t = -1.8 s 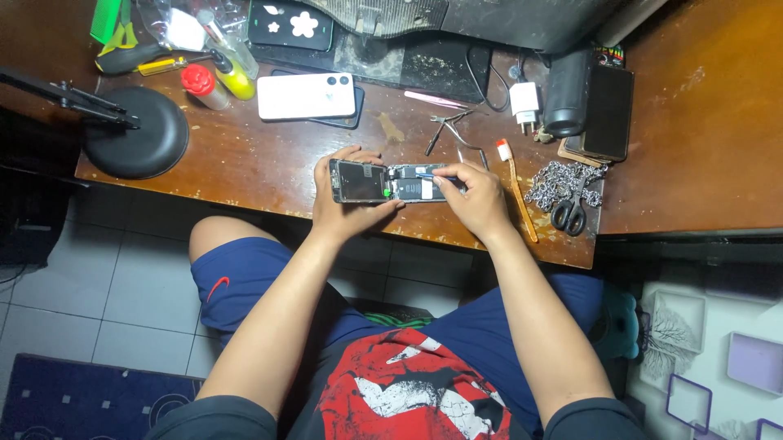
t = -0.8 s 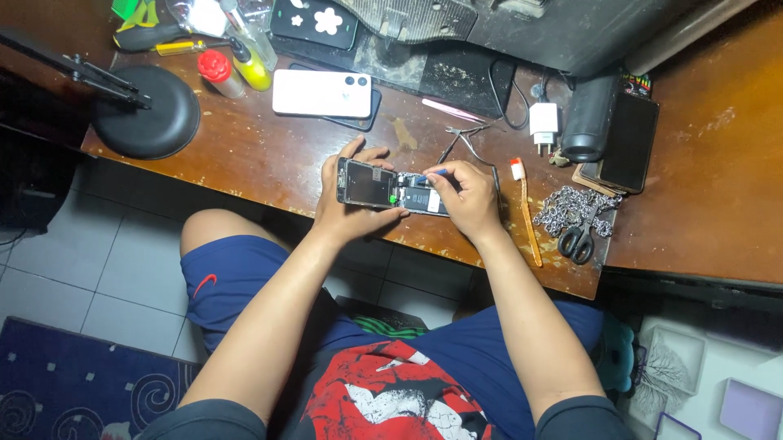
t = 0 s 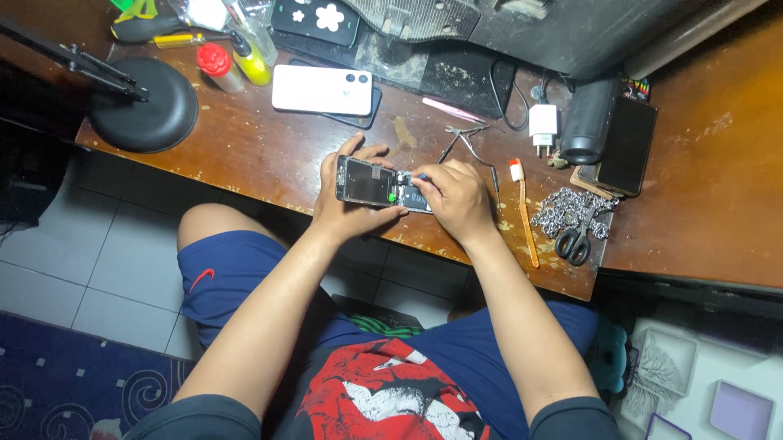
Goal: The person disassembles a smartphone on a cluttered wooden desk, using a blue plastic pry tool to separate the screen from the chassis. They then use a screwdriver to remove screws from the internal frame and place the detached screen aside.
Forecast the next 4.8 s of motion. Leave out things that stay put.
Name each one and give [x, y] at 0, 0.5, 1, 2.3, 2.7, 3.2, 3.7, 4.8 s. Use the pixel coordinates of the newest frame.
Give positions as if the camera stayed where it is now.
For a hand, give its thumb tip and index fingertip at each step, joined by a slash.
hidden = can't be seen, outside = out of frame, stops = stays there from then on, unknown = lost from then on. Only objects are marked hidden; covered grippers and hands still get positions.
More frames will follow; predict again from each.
blue plastic pry tool: [423, 178] [429, 185] [417, 178] [429, 188] [426, 187] [417, 200] [415, 200] [412, 206]
right hand: [416, 178]/[416, 175] [424, 187]/[425, 184] [411, 179]/[410, 175] [428, 188]/[427, 185] [424, 185]/[424, 183] [419, 200]/[419, 199] [421, 204]/[420, 203] [411, 203]/[411, 204]

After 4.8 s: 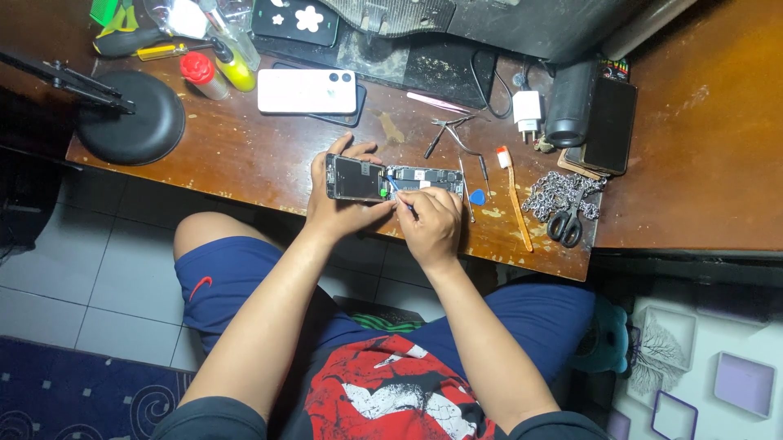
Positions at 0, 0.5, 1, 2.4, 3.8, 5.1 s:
blue plastic pry tool: [403, 200] [402, 201] [404, 202] [419, 174] [424, 188] [418, 178]
left hand: [396, 204]/[379, 163] [394, 205]/[379, 169] [392, 187]/[378, 168] [389, 178]/[380, 161] stops
right hand: [401, 198]/[401, 198] [402, 199]/[401, 199] [402, 197]/[401, 198] [419, 173]/[414, 172] [416, 183]/[416, 183] [425, 185]/[415, 179]

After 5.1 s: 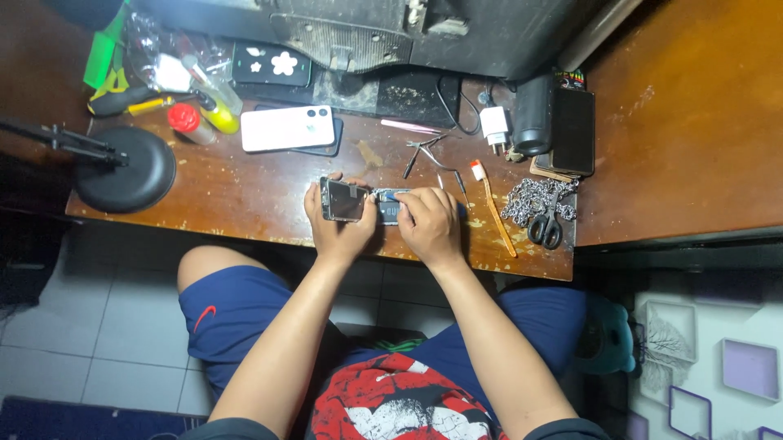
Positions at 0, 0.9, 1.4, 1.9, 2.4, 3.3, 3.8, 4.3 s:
right hand: [406, 204]/[397, 199] [407, 205]/[398, 200] [407, 203]/[399, 199] [403, 199]/[400, 197] [398, 184]/[400, 181] [390, 190]/[384, 177] [393, 190]/[387, 181] [389, 191]/[384, 164]

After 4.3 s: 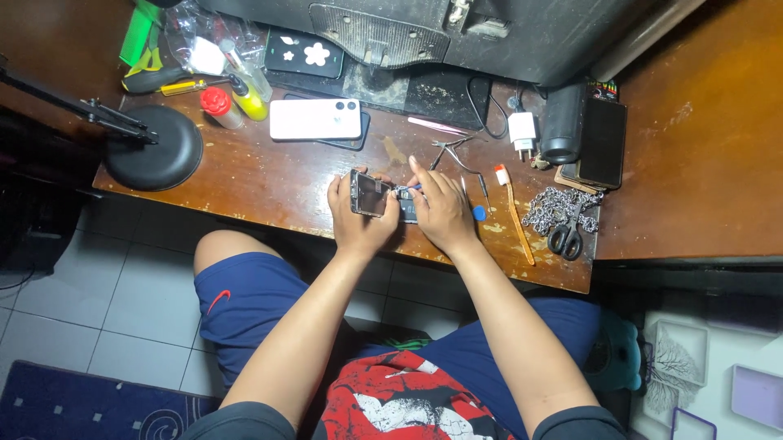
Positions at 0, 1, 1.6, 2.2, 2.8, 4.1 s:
right hand: [412, 189]/[409, 161] [419, 188]/[416, 180] [419, 188]/[413, 181] [419, 186]/[416, 170] [421, 186]/[417, 169] [414, 193]/[409, 182]

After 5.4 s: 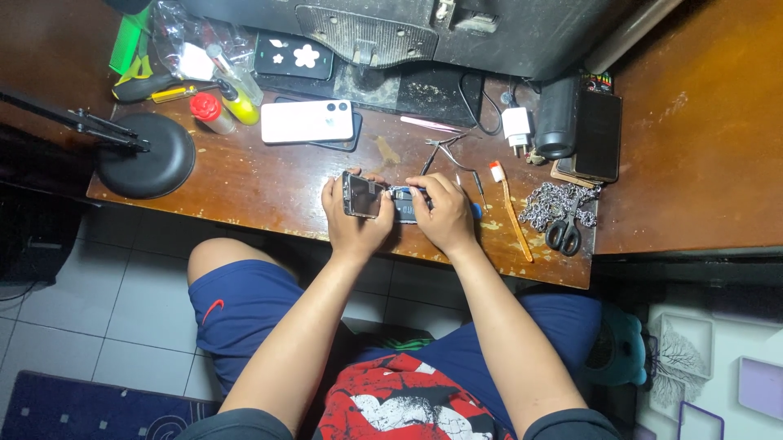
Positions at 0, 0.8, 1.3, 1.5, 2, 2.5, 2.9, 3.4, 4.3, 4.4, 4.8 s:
right hand: [413, 188]/[408, 182] [412, 188]/[407, 182] [408, 187]/[412, 176] [421, 183]/[418, 176] [415, 184]/[411, 177] [413, 185]/[409, 179] [408, 189]/[407, 181] [408, 193]/[407, 190] [410, 206]/[409, 208] stops

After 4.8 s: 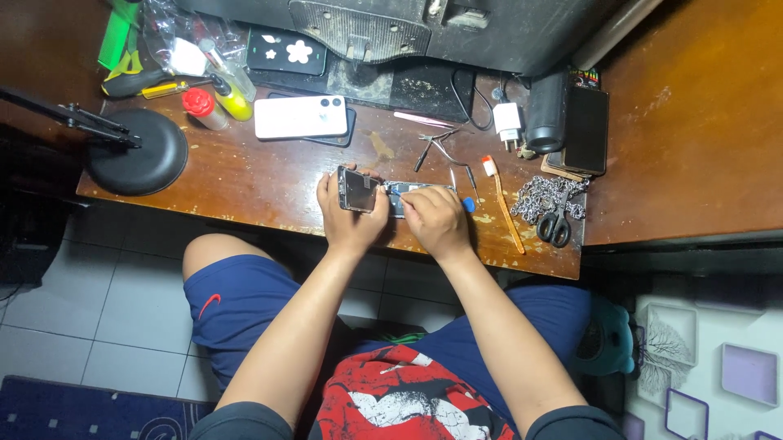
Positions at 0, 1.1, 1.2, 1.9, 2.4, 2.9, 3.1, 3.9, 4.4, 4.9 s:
blue plastic pry tool: [403, 198] [403, 181] [402, 180] [413, 183] [413, 181] [403, 194] [403, 197] [404, 180] [397, 192] [402, 200]
right hand: [404, 199]/[404, 199] [404, 180]/[405, 177] [402, 181]/[404, 176] [410, 184]/[409, 182] [408, 180]/[408, 179] [403, 197]/[404, 194] [402, 202]/[402, 199] [405, 178]/[404, 176] [399, 194]/[400, 191] [400, 200]/[399, 198]

